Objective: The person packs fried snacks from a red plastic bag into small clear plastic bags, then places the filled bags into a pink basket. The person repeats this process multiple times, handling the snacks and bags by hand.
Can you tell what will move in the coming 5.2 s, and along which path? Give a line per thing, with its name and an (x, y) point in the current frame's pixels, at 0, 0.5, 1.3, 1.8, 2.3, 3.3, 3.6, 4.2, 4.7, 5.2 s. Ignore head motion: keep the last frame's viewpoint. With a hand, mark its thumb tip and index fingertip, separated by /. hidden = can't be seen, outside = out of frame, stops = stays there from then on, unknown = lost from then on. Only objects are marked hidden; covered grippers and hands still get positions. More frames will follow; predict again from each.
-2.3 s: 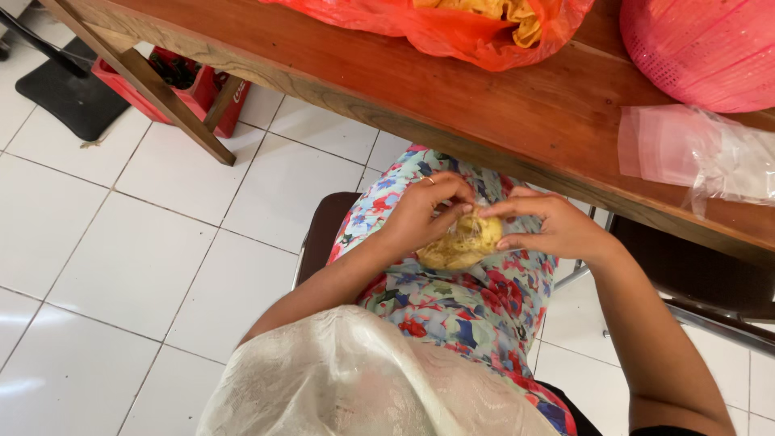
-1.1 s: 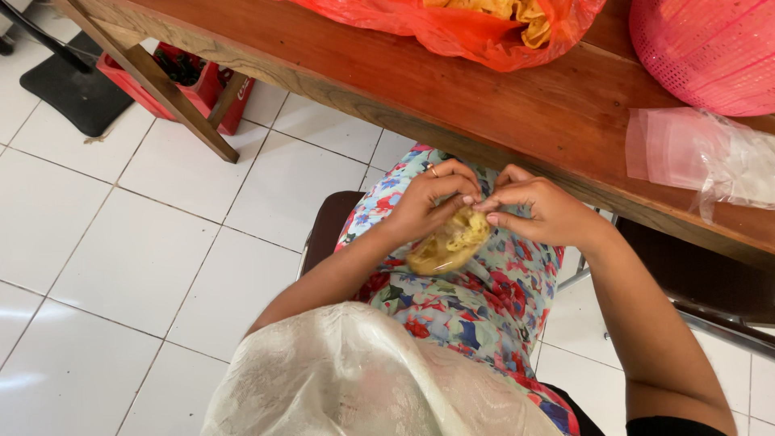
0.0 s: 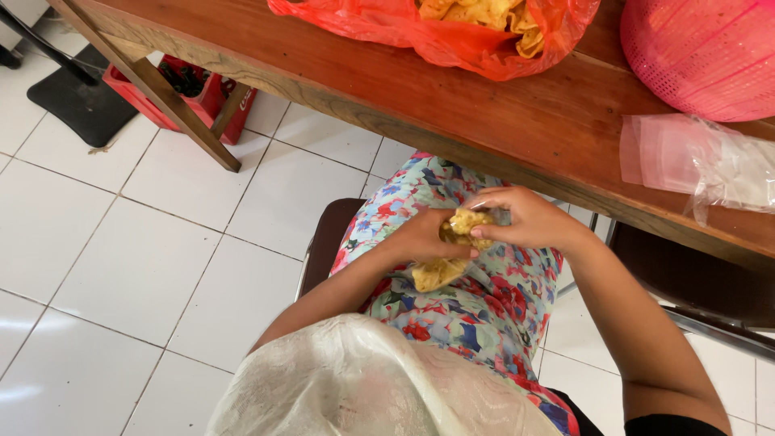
clear plastic bag filled with snacks: (448, 252) (463, 234) (465, 231) (465, 238) (455, 231) (446, 271) (442, 277) (475, 241) (451, 247) (447, 250)
small curled fried snack piece: (470, 225) (489, 215) (500, 240) (490, 227) (520, 203) (484, 243) (482, 251) (507, 212) (480, 218) (479, 218)
left hand: (469, 258)/(468, 229) (446, 229)/(477, 215) (461, 278)/(462, 199) (447, 222)/(475, 216) (422, 209)/(464, 224) (466, 236)/(474, 242) (450, 274)/(472, 245) (474, 235)/(484, 219) (467, 220)/(459, 205) (464, 221)/(468, 198)
right hand: (473, 235)/(462, 215) (521, 215)/(496, 200) (525, 245)/(500, 228) (516, 230)/(496, 218) (531, 200)/(517, 188) (503, 248)/(481, 221) (499, 252)/(489, 229) (521, 214)/(518, 194) (488, 220)/(488, 198) (481, 217)/(483, 199)

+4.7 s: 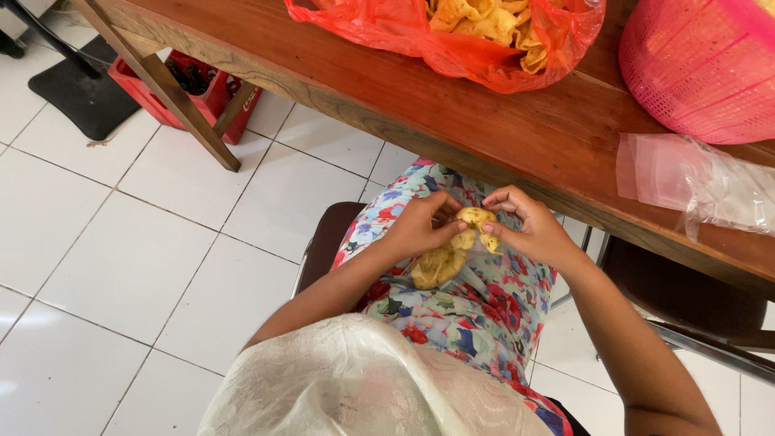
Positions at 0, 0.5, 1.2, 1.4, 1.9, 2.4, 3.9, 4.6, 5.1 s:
clear plastic bag filled with snacks: (448, 252) (444, 255) (446, 252) (442, 253) (444, 253) (452, 245) (472, 261) (465, 260) (465, 265)
small curled fried snack piece: (478, 225) (477, 225) (474, 227) (476, 229) (478, 239) (484, 228) (483, 239) (483, 244) (482, 255)
left hand: (465, 227)/(457, 212) (463, 226)/(467, 205) (453, 220)/(456, 212) (459, 216)/(457, 207) (489, 202)/(481, 199) (489, 187)/(485, 188) (468, 279)/(483, 238) (469, 227)/(468, 219) (478, 221)/(475, 220)
right hand: (486, 227)/(486, 205) (479, 224)/(482, 207) (484, 236)/(478, 210) (488, 235)/(480, 210) (500, 242)/(496, 218) (503, 230)/(495, 207) (497, 231)/(483, 219) (491, 241)/(483, 222) (493, 257)/(483, 235)

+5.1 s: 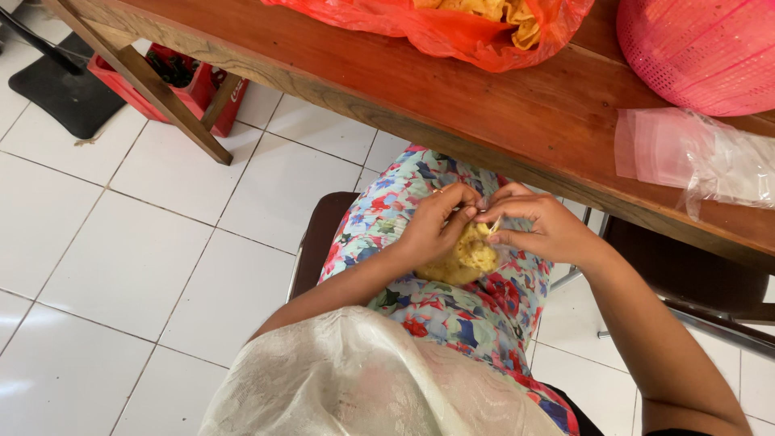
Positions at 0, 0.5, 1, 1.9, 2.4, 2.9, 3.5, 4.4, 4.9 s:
clear plastic bag filled with snacks: (461, 254) (461, 253) (450, 249) (452, 256) (450, 258) (453, 258) (446, 188) (449, 153) (474, 146)
small curled fried snack piece: (478, 243) (475, 238) (466, 225) (469, 233) (466, 237) (464, 240) (523, 65) outside hidden
left hand: (474, 208)/(471, 207) (471, 206)/(465, 211) (471, 245)/(462, 216) (468, 253)/(471, 236) (466, 260)/(471, 245) (466, 266)/(476, 240) (436, 144)/(450, 153) (417, 108)/(427, 106) (441, 111)/(451, 99)
right hand: (490, 245)/(479, 223) (488, 239)/(475, 217) (477, 224)/(467, 203) (473, 246)/(460, 220) (465, 247)/(454, 219) (472, 245)/(462, 225) (512, 72)/(499, 68) outside (488, 80)/(502, 80)

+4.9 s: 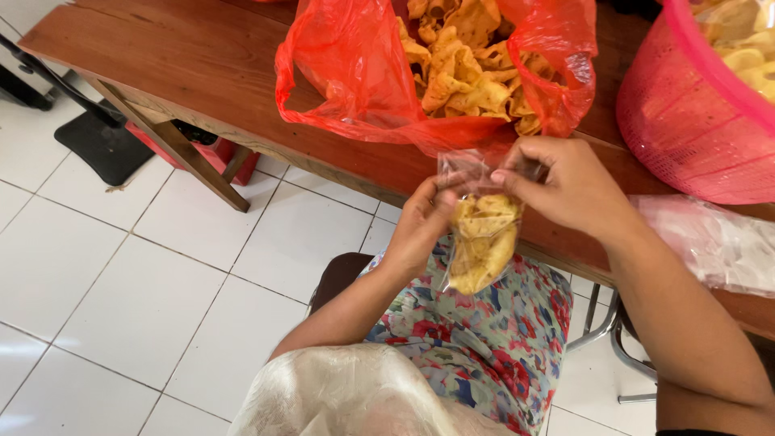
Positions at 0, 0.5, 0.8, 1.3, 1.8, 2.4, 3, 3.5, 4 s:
clear plastic bag filled with snacks: (482, 230) (528, 253) (629, 173) outside outside outside stops
small clear plastic bag: hidden hidden hidden hidden hidden hidden (625, 243) (718, 258) (648, 226)
left hand: (450, 198)/(460, 186) (552, 199)/(588, 240) (572, 151)/(635, 191) (525, 160)/(549, 183) (510, 169)/(530, 188) (512, 181)/(528, 196) (583, 229)/(606, 203) (628, 218)/(638, 205) (626, 218)/(637, 204)
right hand: (495, 180)/(509, 177) (584, 231)/(563, 215) (710, 130)/(695, 141) outside outside (636, 263)/(655, 241) (623, 267)/(623, 255) outside (665, 213)/(693, 196)

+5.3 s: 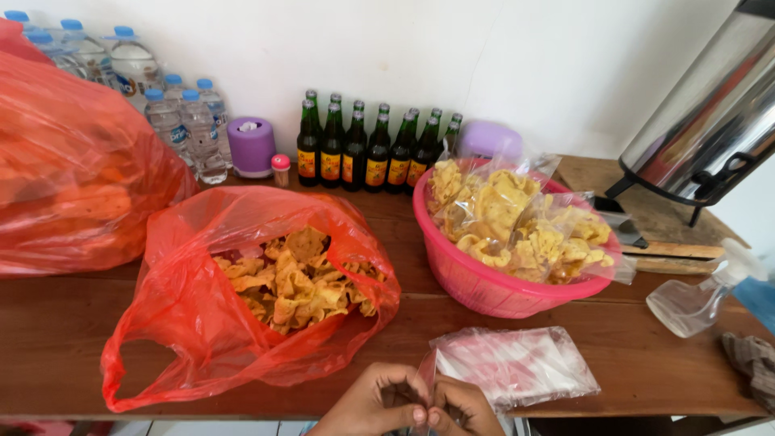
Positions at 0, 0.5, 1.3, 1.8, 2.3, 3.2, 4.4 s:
small clear plastic bag: (426, 388) (417, 407) (347, 343) (279, 243) (298, 247) (284, 248) (244, 311)
left hand: (424, 416)/(421, 409) (416, 413)/(418, 410) (346, 359)/(343, 352) (251, 241)/(261, 226) (276, 242)/(273, 241) (270, 217)/(272, 219) (240, 318)/(250, 274)
right hand: (430, 414)/(444, 418) (426, 416)/(432, 427) (346, 367)/(347, 364) (309, 230)/(311, 241) (303, 242)/(308, 217) (325, 256)/(306, 244) (313, 235)/(309, 225)

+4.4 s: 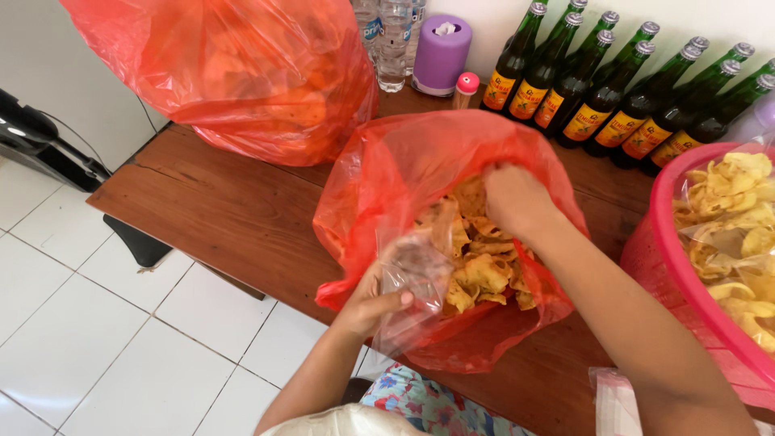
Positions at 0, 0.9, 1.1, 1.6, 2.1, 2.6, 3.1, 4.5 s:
small clear plastic bag: (413, 285) (408, 292) (409, 296) (414, 288) (415, 306) (432, 308) (448, 316) (453, 305)
large curved yellow cracker: hidden hidden hidden hidden (535, 167) (484, 221) (509, 242) (476, 241)
left hand: (411, 297)/(423, 237) (388, 287)/(418, 258) (390, 293)/(426, 261) (377, 273)/(427, 261) (393, 274)/(436, 261) (411, 277)/(443, 259) (429, 285)/(452, 254) (452, 256)/(436, 215)
right hand: (490, 196)/(488, 181) (478, 168)/(486, 142) (465, 178)/(476, 147) (465, 194)/(477, 161) (555, 204)/(595, 155) (512, 246)/(544, 186) (526, 274)/(527, 210) (473, 234)/(469, 196)

